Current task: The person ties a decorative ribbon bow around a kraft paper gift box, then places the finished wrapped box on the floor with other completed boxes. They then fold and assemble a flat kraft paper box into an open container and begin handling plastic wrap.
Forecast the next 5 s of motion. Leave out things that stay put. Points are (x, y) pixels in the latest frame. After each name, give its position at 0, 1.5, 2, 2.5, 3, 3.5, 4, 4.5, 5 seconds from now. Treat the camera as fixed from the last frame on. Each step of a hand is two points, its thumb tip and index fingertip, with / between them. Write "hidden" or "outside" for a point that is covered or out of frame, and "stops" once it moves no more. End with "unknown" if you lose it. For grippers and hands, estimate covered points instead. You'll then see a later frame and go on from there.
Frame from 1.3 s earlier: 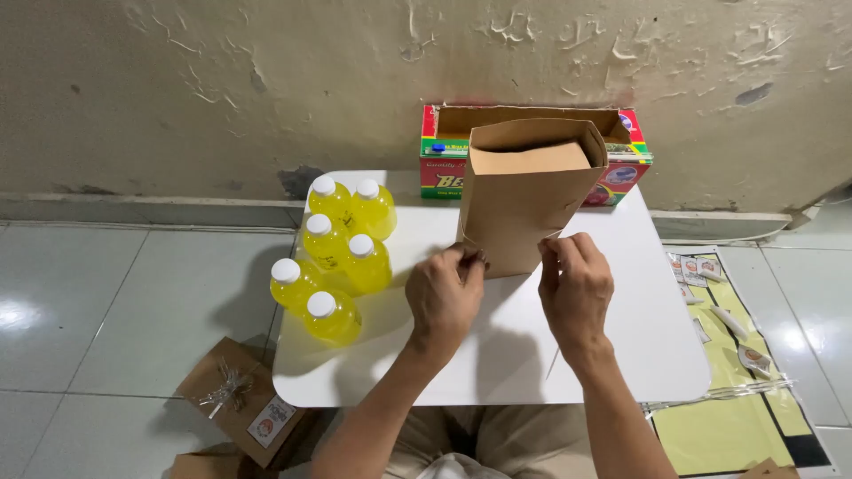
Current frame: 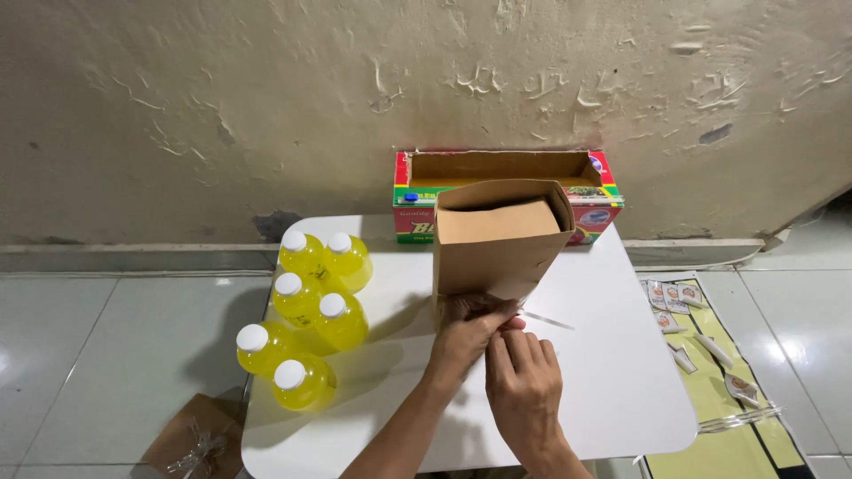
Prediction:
thin silver ribbon: (519, 314) (531, 320) (517, 320) (524, 301) (519, 299) (509, 293) (521, 306) (518, 299) (511, 295)
left hand: (513, 306)/(518, 312) (528, 307)/(520, 323) (510, 307)/(507, 317) (510, 319)/(507, 321) (508, 320)/(507, 326) (511, 314)/(516, 318) (509, 310)/(511, 314) (495, 323)/(504, 315) (484, 321)/(485, 315)
right hand: (497, 342)/(494, 335) (534, 318)/(531, 323) (541, 320)/(538, 326) (533, 290)/(529, 295) (523, 295)/(530, 303) (513, 309)/(516, 305) (534, 312)/(531, 302) (542, 293)/(541, 287) (545, 291)/(544, 282)

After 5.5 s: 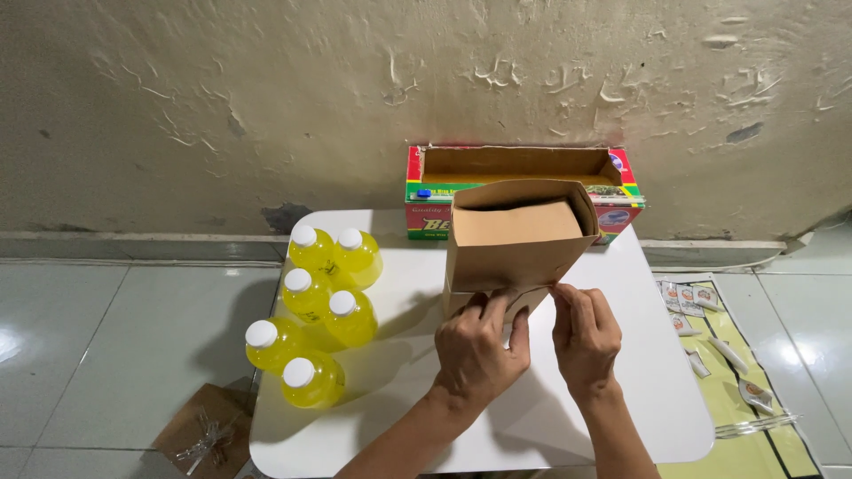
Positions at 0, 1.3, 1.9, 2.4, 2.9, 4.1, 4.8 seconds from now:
left hand: (514, 316)/(507, 293) (504, 299)/(514, 287) (520, 296)/(521, 297) (521, 297)/(523, 295) (522, 296)/(525, 292) (520, 293)/(516, 290) (504, 297)/(497, 299)
right hand: (560, 291)/(560, 283) (561, 295)/(565, 288) (562, 275)/(559, 276) (557, 285)/(544, 284) (541, 293)/(540, 292) (556, 313)/(546, 305) (559, 290)/(554, 305)

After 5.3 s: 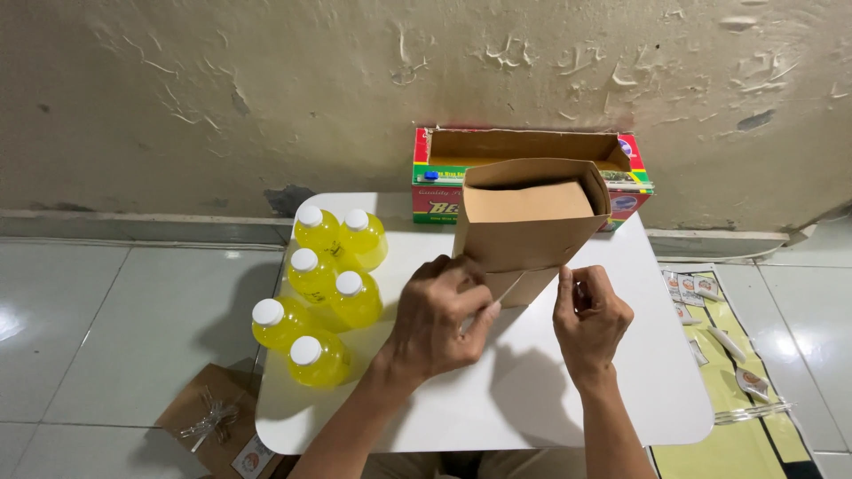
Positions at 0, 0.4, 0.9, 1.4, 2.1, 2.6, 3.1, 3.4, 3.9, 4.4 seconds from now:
thin silver ribbon: (524, 273) (540, 268) (542, 266) (540, 268) (544, 267) (536, 275) (532, 281) (534, 281) (533, 279) (538, 276)
left hand: (494, 304)/(482, 311) (536, 299)/(535, 304) (529, 273)/(530, 261) (523, 276)/(523, 267) (522, 272)/(524, 269) (533, 274)/(535, 270) (534, 275)/(535, 265) (534, 278)/(534, 269) (538, 286)/(543, 291) (527, 280)/(531, 280)
right hand: (568, 268)/(564, 287) (568, 265)/(565, 284) (569, 268)/(567, 284) (546, 277)/(545, 286) (580, 286)/(570, 257) (565, 278)/(541, 274) (553, 287)/(533, 284) (536, 298)/(530, 283) (543, 274)/(533, 283) (538, 276)/(533, 280)

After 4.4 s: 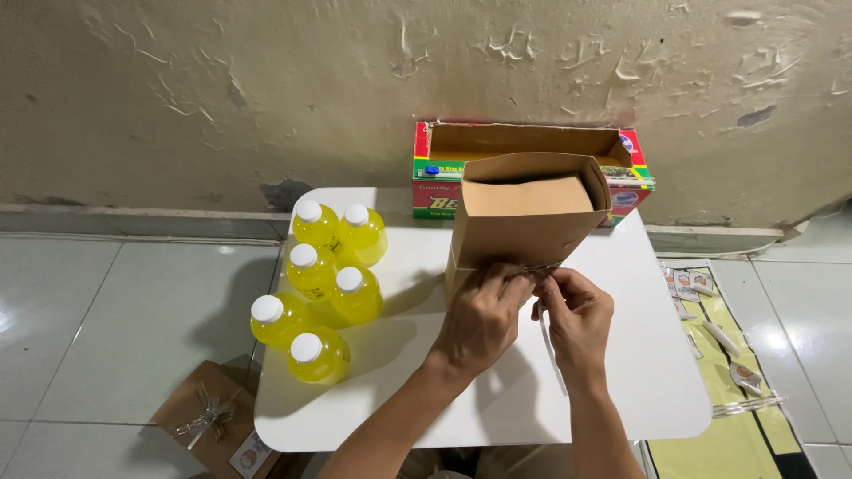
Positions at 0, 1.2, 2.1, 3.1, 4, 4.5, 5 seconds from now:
left hand: (528, 280)/(532, 280) (534, 275)/(531, 265) (523, 284)/(529, 266) (531, 278)/(532, 266) (527, 277)/(527, 256) (528, 279)/(524, 261) (532, 280)/(522, 271)

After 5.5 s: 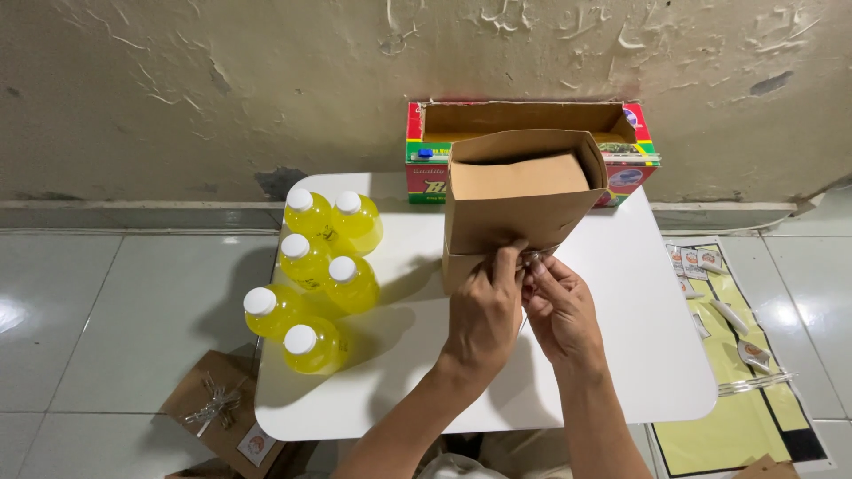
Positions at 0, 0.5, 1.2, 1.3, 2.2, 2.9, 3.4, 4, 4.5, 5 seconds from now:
left hand: (522, 265)/(526, 242) (528, 266)/(516, 247) (521, 268)/(528, 246) (516, 270)/(529, 246) (520, 273)/(530, 245) (521, 268)/(522, 241) (521, 267)/(526, 241) (503, 254)/(510, 266) (475, 251)/(484, 276) (442, 244)/(440, 232)

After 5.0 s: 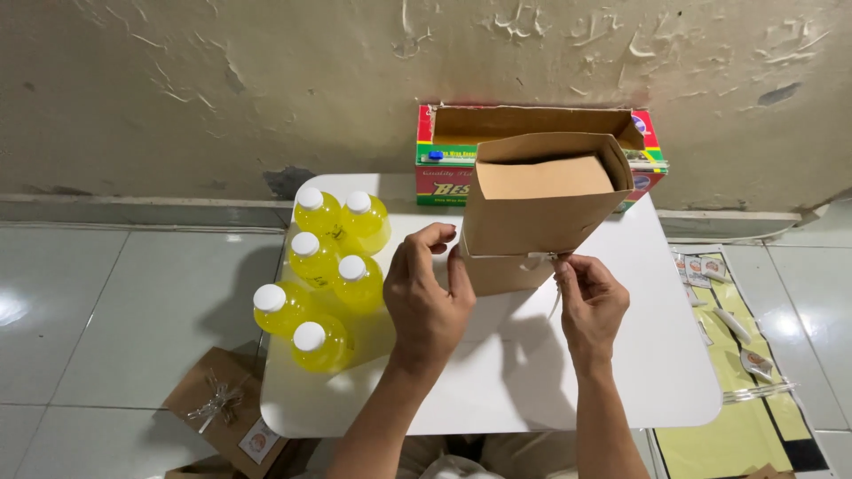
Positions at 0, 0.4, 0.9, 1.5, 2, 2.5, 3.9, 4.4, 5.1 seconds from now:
left hand: (454, 242)/(453, 230) (485, 260)/(477, 250) (486, 267)/(493, 252) (501, 251)/(481, 230) (508, 253)/(494, 251) stops
right hand: (557, 260)/(553, 262) (558, 284)/(567, 268) (559, 306)/(557, 294) (525, 286)/(518, 279) (528, 251)/(515, 258) (528, 262)/(514, 258) (521, 258)/(524, 267) (517, 257)/(523, 266) (522, 259)/(523, 260)

